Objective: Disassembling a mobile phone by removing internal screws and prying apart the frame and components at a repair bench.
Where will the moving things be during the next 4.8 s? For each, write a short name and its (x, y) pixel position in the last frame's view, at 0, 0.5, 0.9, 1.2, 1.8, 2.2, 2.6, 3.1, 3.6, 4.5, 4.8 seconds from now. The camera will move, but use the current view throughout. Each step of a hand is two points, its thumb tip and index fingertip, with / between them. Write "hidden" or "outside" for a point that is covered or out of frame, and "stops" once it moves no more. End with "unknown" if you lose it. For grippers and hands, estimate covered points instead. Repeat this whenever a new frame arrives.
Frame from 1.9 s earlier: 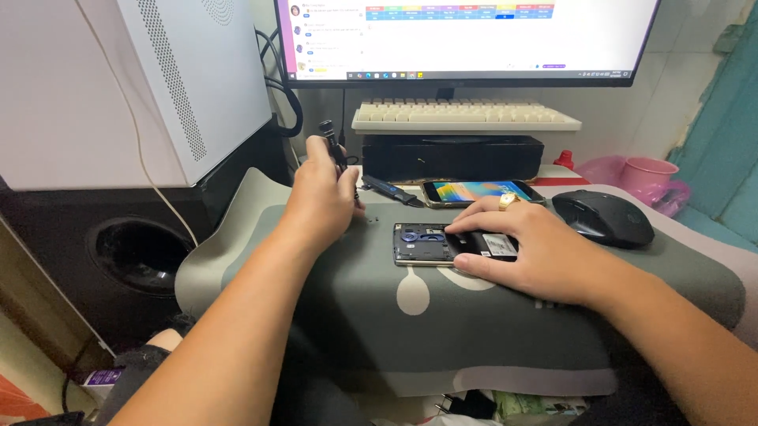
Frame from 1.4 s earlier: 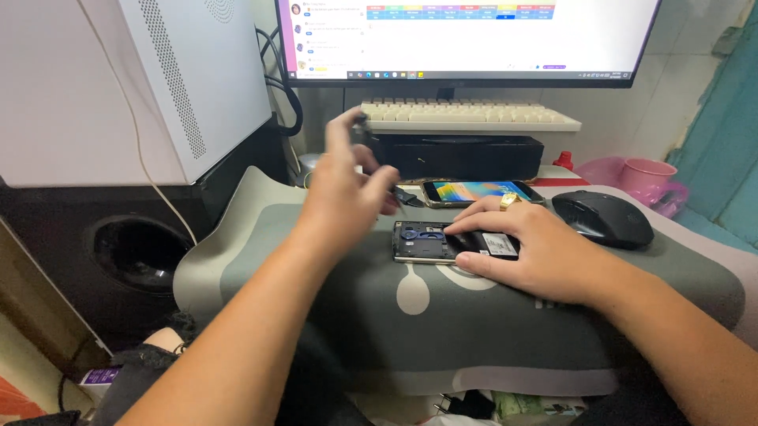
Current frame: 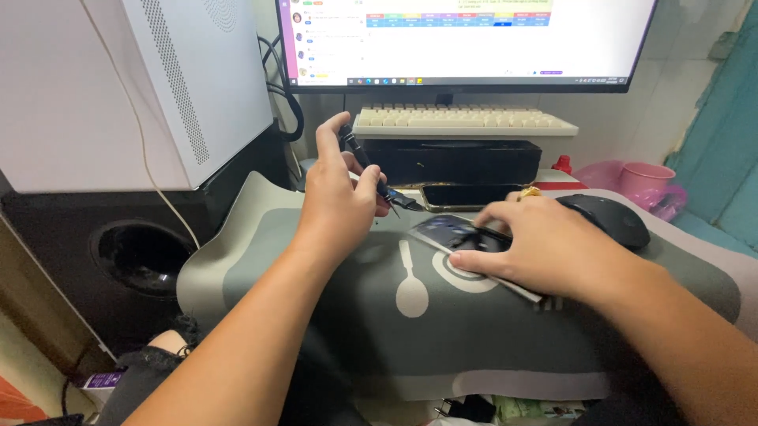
black precision screwdriver: (368, 169) (377, 168) (399, 173) (408, 177) (423, 178) (422, 180) (421, 177) (421, 177) (422, 179) (342, 159) (392, 175)
left hand: (371, 168)/(351, 119) (381, 173)/(355, 119) (406, 179)/(391, 126) (416, 185)/(405, 128) (436, 186)/(431, 128) (412, 176)/(425, 123) (426, 179)/(423, 121) (431, 187)/(426, 121) (426, 190)/(424, 119) (357, 156)/(346, 153) (402, 181)/(379, 124)
right hand: (452, 262)/(475, 228) (473, 235)/(481, 213) (451, 265)/(440, 234) (450, 266)/(437, 234) (451, 265)/(438, 234) (451, 265)/(439, 236) (450, 265)/(439, 235) (451, 266)/(439, 234) (451, 265)/(439, 235) (448, 268)/(441, 231) (448, 270)/(432, 241)

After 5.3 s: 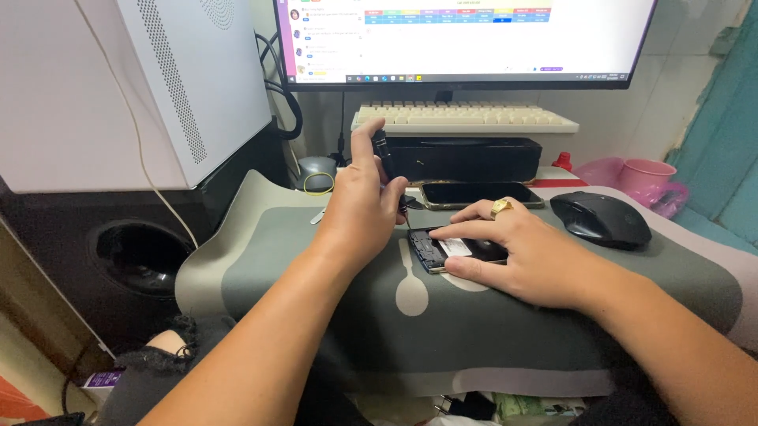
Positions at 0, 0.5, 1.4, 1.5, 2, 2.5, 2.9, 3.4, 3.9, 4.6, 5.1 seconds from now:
black precision screwdriver: (392, 174) (410, 177) (403, 177) (402, 176) (406, 177) (353, 165) (360, 153) (412, 182) (425, 181) stops
left hand: (399, 182)/(386, 126) (417, 190)/(419, 124) (406, 186)/(408, 120) (400, 184)/(406, 119) (415, 193)/(410, 119) (363, 175)/(357, 167) (379, 169)/(360, 144) (420, 197)/(408, 125) (417, 197)/(436, 127) (424, 175)/(436, 127) (428, 181)/(435, 126)

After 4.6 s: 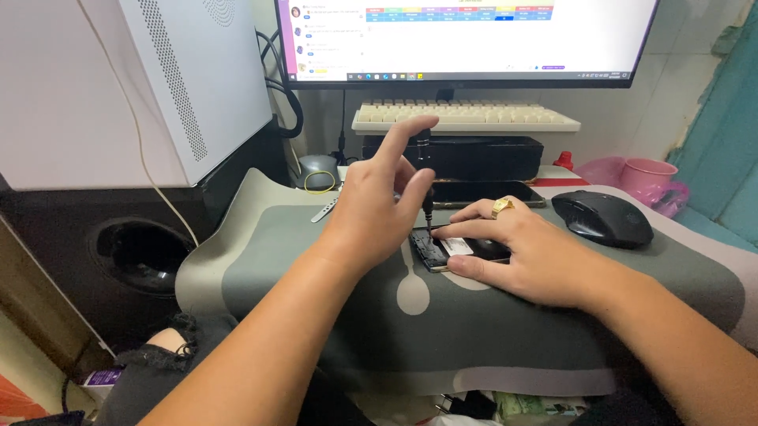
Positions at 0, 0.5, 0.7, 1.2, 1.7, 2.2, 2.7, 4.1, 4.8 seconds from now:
black precision screwdriver: (425, 178) (426, 178) (421, 178) (345, 164) (365, 163) (396, 176) (415, 175) stops
left hand: (425, 174)/(437, 126) (429, 180)/(436, 125) (426, 190)/(423, 119) (359, 161)/(340, 163) (377, 158)/(361, 145) (408, 178)/(388, 128) (414, 181)/(423, 122) (405, 171)/(420, 118) (420, 185)/(414, 121)

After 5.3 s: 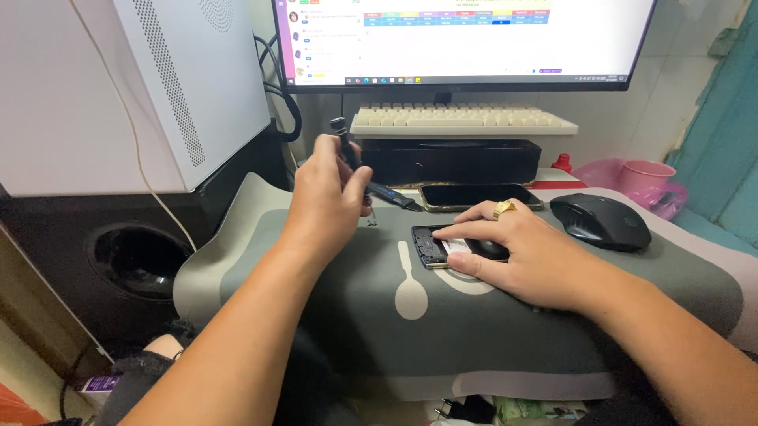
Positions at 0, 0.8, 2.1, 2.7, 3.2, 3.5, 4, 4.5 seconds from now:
black precision screwdriver: (353, 163) (400, 177) (412, 181) (420, 180) (416, 180) (418, 180) (416, 182) (348, 164)
left hand: (366, 169)/(357, 161) (410, 189)/(396, 129) (414, 193)/(415, 129) (415, 173)/(432, 128) (409, 181)/(423, 127) (421, 184)/(425, 130) (425, 201)/(423, 126) (363, 174)/(351, 167)

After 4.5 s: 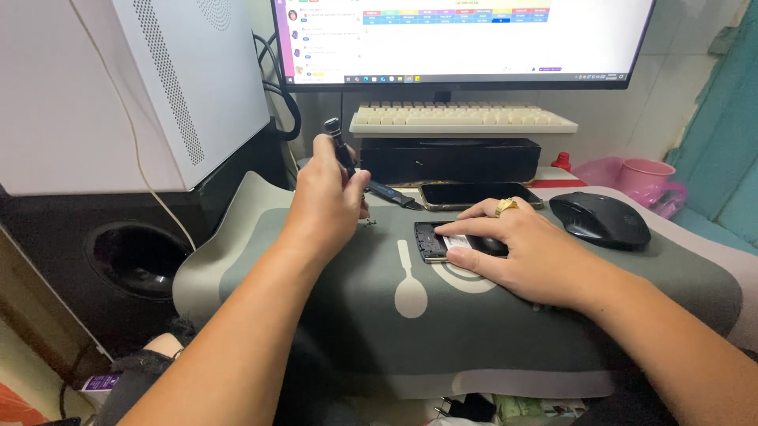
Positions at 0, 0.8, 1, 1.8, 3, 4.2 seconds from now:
black precision screwdriver: (347, 163) (404, 183) (409, 186) (414, 187) (422, 188) (337, 165)
left hand: (362, 173)/(350, 166) (418, 198)/(406, 133) (420, 202)/(410, 137) (426, 212)/(422, 143) (428, 178)/(434, 136) (354, 166)/(342, 165)

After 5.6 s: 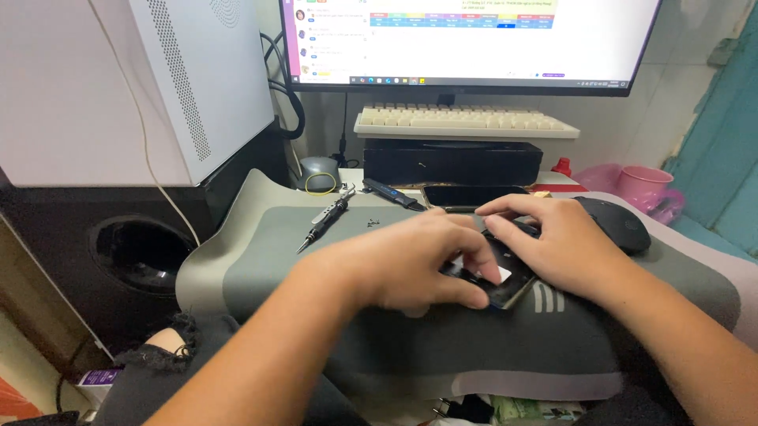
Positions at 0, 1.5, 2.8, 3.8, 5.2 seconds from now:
opened smartphone body: (503, 263) (508, 225) (501, 246) (499, 255) (499, 255)
black plastic phone midframe: hidden (501, 212) (404, 169) (528, 208) (485, 248)
small dark phone button piece: hidden hidden (458, 216) hidden (487, 200)
left hand: (491, 304)/(486, 284) (507, 177)/(474, 207) (352, 139)/(373, 173) (446, 224)/(445, 230) (483, 196)/(468, 182)
right hand: (487, 217)/(478, 210) (524, 168)/(504, 190) (523, 217)/(553, 187) (561, 182)/(533, 176) (504, 202)/(496, 232)

